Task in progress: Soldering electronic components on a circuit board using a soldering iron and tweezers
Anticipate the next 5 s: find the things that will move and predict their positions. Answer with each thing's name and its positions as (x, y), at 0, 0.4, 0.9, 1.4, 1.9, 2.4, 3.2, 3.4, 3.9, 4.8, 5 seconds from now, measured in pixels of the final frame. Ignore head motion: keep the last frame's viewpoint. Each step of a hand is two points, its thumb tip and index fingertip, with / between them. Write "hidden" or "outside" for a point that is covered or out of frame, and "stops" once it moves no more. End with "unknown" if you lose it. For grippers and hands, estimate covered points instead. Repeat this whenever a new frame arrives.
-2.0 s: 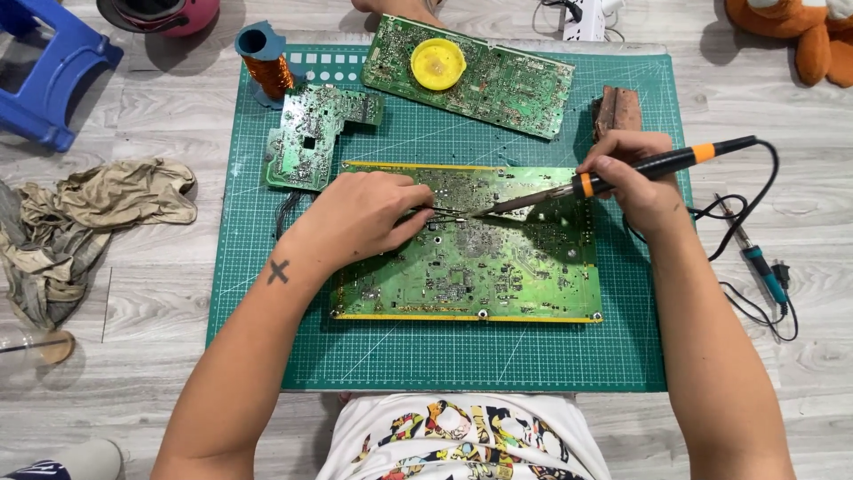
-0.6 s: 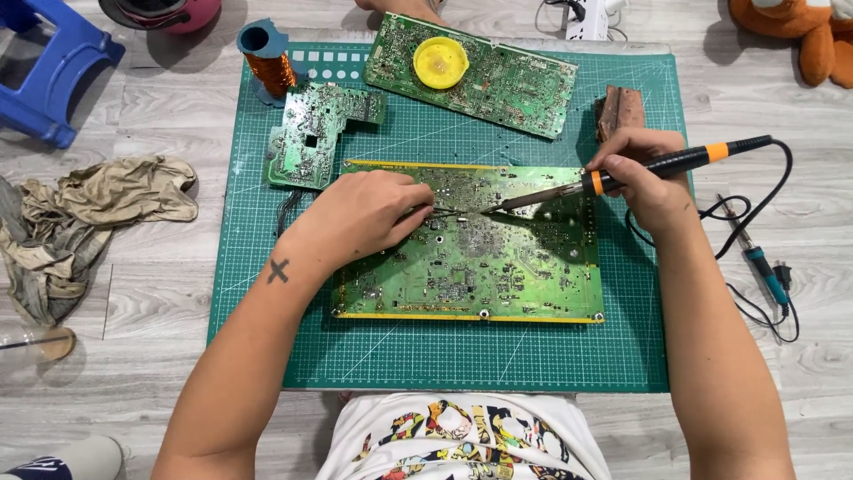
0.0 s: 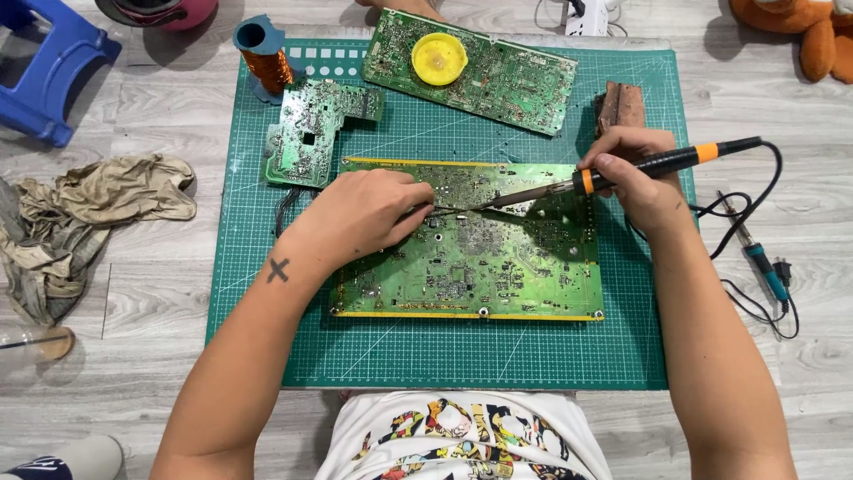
thin metal tweezers: (432, 208) (431, 205) (430, 206) (430, 206) (430, 206) (429, 206) (422, 199) stops
left hand: (422, 200)/(417, 202) (424, 203)/(420, 201) (422, 201)/(424, 197) (423, 203)/(425, 194) (422, 201)/(424, 195) (421, 202)/(416, 201) (416, 199)/(416, 190) stops

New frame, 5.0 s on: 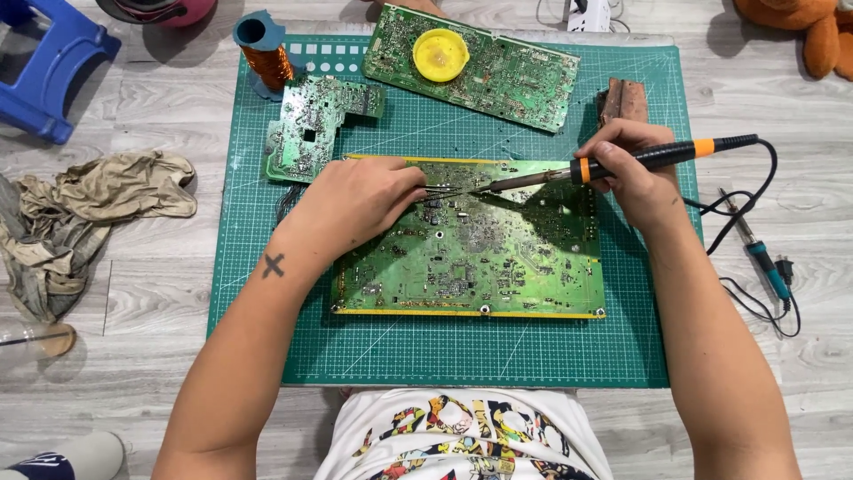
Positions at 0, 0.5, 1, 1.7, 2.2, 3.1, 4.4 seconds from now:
thin metal tweezers: (425, 191) (425, 190) (434, 209) (438, 218) (439, 221) (437, 221) (434, 226)
left hand: (419, 186)/(414, 184) (417, 186)/(413, 183) (428, 210)/(423, 206) (432, 220)/(426, 210) (433, 219)/(435, 213) (430, 221)/(435, 212) (427, 225)/(429, 221)
right hand: (597, 145)/(579, 154) (593, 143)/(579, 154) (618, 149)/(607, 160) (605, 151)/(597, 166) (604, 151)/(597, 166) (601, 152)/(594, 169) (599, 156)/(589, 170)

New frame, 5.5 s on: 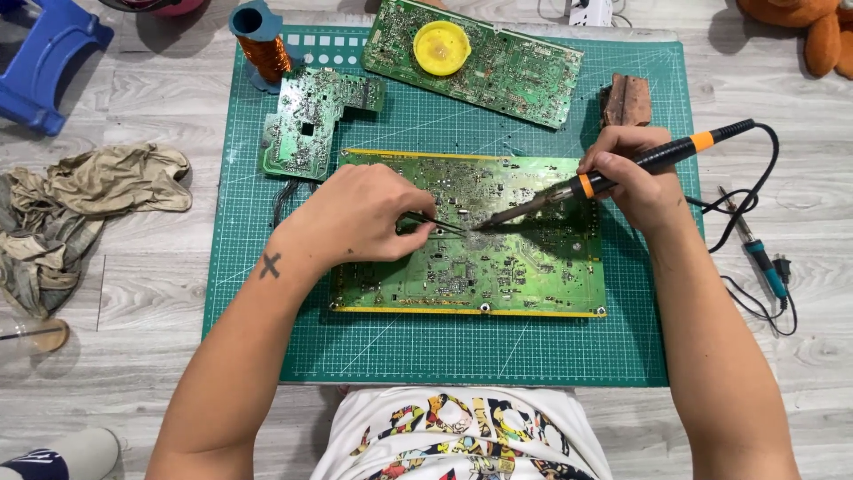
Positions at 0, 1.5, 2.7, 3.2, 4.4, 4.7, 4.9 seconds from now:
black and orange soldering iron: (613, 176) (601, 181) (598, 183) (605, 180) (595, 189) stops
thin metal tweezers: (429, 220) (418, 214) (421, 227) (405, 213) stops
left hand: (423, 221)/(418, 217) (414, 214)/(409, 210) (422, 223)/(406, 228) (406, 206)/(385, 215) stops
right hand: (598, 158)/(586, 174) (587, 162)/(574, 177) (583, 162)/(572, 177) (589, 158)/(577, 173) (575, 175)/(566, 178) stops

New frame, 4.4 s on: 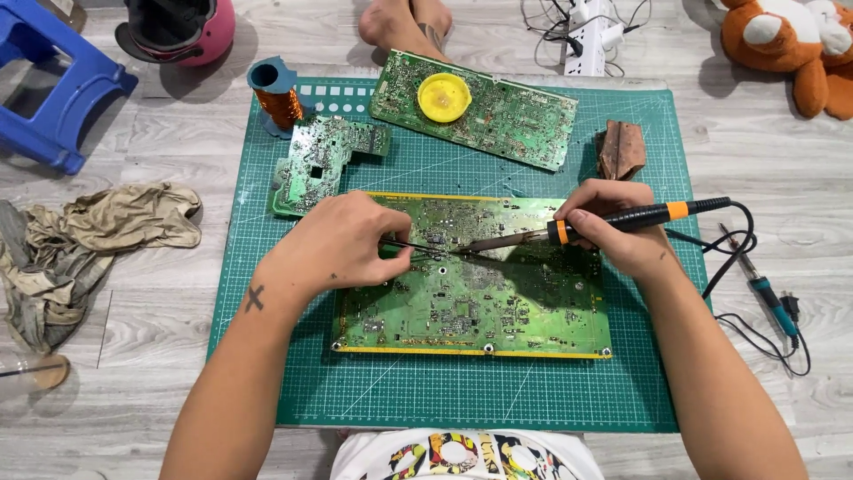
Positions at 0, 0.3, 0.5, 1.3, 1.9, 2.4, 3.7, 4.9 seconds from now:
black and orange soldering iron: (590, 227) (590, 227) (590, 228) (582, 239) (584, 229) (581, 227) (575, 208) (572, 212)
thin metal tweezers: (409, 245) (410, 246) (409, 247) (405, 245) (410, 254) (421, 251) (401, 221) (400, 219)
left hand: (406, 245)/(389, 249) (409, 246)/(389, 251) (409, 245)/(392, 249) (406, 245)/(392, 246) (411, 249)/(397, 254) (429, 253)/(412, 265) (395, 219)/(390, 217) (393, 221)/(392, 212)
right hand: (571, 213)/(563, 216) (571, 213)/(562, 218) (572, 214)/(562, 217) (560, 219)/(549, 225) (565, 210)/(555, 221) (561, 210)/(549, 217) (561, 196)/(550, 195) (556, 202)/(548, 198)

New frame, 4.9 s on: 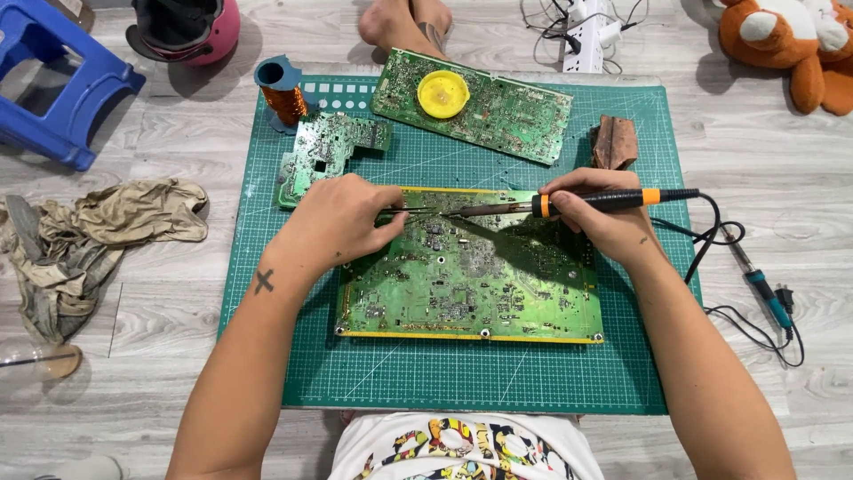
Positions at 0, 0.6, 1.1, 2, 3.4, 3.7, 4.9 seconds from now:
black and orange soldering iron: (572, 203) (570, 203) (571, 207) (577, 192) (567, 200) (569, 193) (578, 184)
thin metal tweezers: (403, 211) (407, 217) (418, 217) (415, 187) (462, 213) (451, 201) (422, 187)
left hand: (396, 213)/(395, 204) (407, 218)/(403, 213) (421, 222)/(417, 213) (420, 187)/(415, 183) (455, 212)/(467, 198) (446, 204)/(453, 192) (423, 183)/(428, 177)
right hand: (556, 193)/(549, 189) (556, 193)/(546, 189) (556, 196)/(546, 190) (587, 182)/(566, 171) (579, 188)/(554, 166) (584, 181)/(559, 162) (609, 158)/(584, 169)

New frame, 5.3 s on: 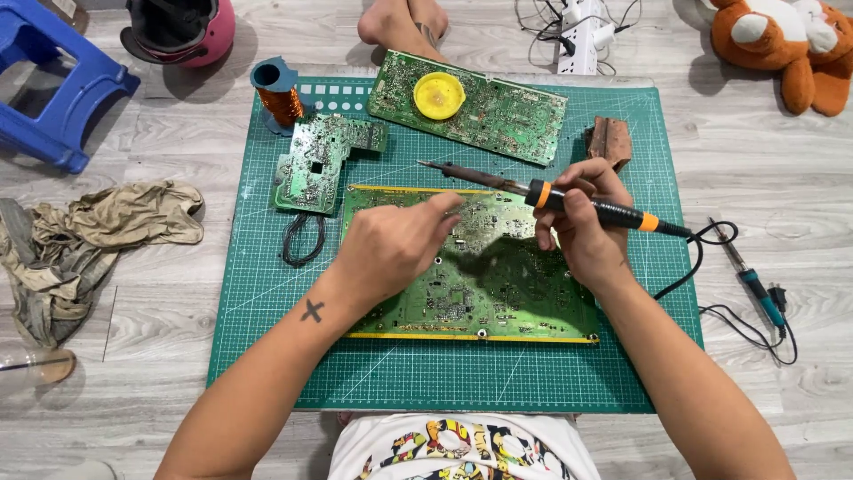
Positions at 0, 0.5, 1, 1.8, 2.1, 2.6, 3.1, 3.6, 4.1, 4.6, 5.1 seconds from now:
black and orange soldering iron: (554, 197) (552, 200) (537, 206) (536, 215) (538, 210) (566, 191) (541, 216) (540, 218) (542, 213) (546, 209) (560, 204)
thin metal tweezers: (453, 209) (462, 206) (452, 211) (453, 208) (447, 203) (475, 212) (481, 224) (476, 222) (459, 211) (462, 212) (467, 216)
left hand: (449, 209)/(457, 193) (449, 211)/(451, 207) (445, 211)/(450, 204) (442, 212)/(449, 206) (440, 208)/(445, 203) (455, 228)/(465, 207) (468, 227)/(471, 222) (447, 240)/(463, 223) (429, 227)/(446, 211) (434, 229)/(451, 210) (437, 233)/(452, 217)
right hand: (572, 191)/(562, 181) (569, 195)/(559, 176) (544, 217)/(542, 178) (534, 228)/(525, 199) (546, 223)/(532, 193) (612, 195)/(574, 168) (567, 218)/(561, 195) (560, 218)/(560, 206) (561, 211)/(559, 202) (564, 211)/(562, 199) (586, 199)/(577, 189)

